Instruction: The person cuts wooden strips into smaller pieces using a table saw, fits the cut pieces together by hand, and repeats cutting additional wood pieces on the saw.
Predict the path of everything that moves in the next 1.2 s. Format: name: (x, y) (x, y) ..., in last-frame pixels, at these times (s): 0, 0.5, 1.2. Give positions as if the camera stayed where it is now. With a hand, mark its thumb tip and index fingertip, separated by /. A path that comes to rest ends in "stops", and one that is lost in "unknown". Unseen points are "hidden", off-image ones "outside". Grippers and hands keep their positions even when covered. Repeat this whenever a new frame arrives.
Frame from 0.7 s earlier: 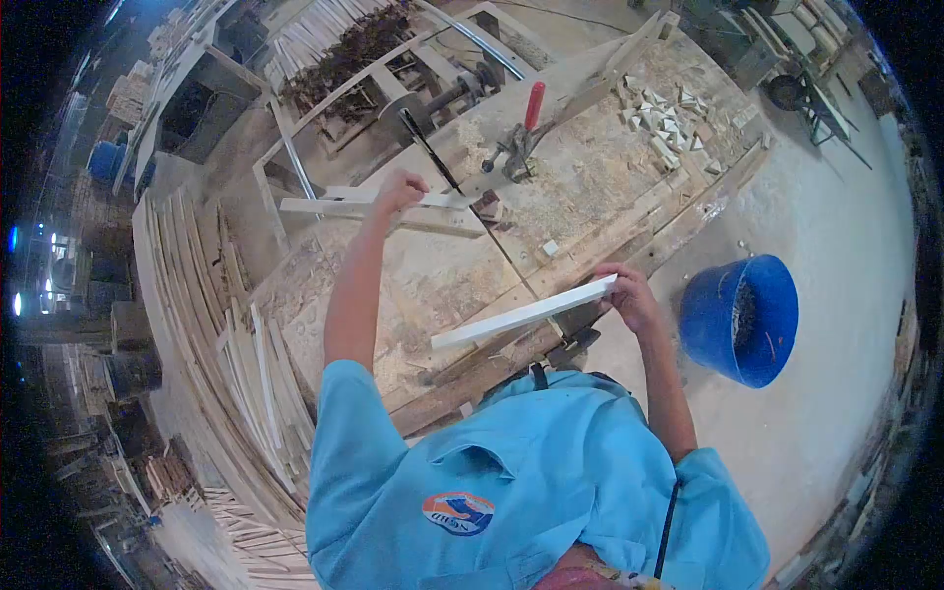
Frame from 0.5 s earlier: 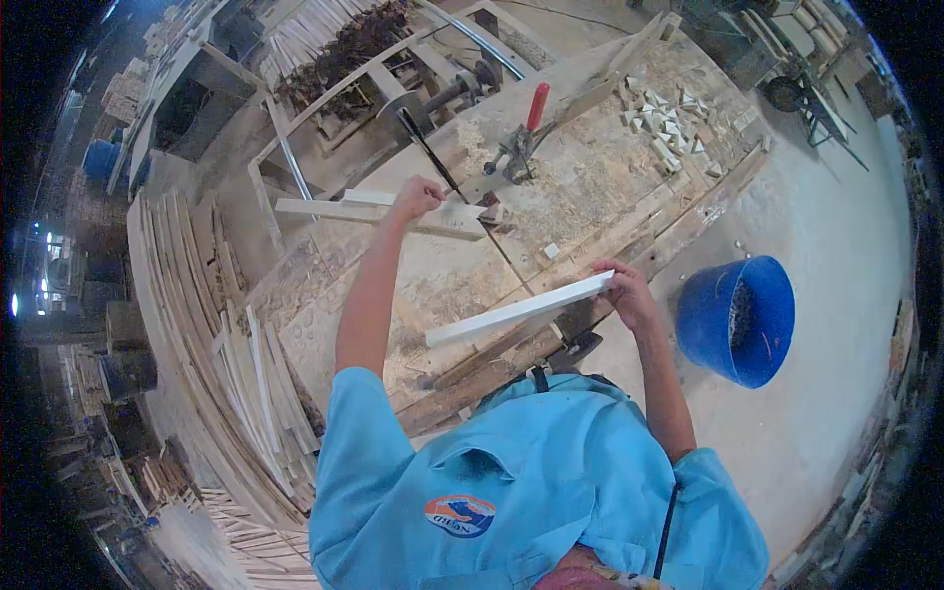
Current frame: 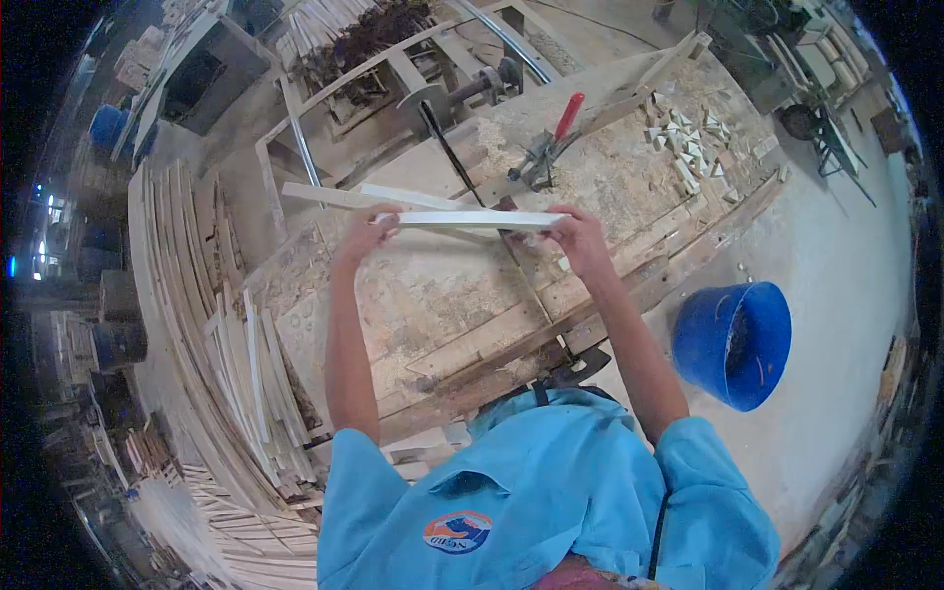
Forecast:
pale wooden strip: (472, 218) (417, 195) (429, 203)
left hand: (398, 219)/(400, 215) (361, 183)/(357, 174) (446, 206)/(452, 200)
right hand: (557, 222)/(549, 210) (472, 206)/(475, 199) (550, 184)/(554, 175)

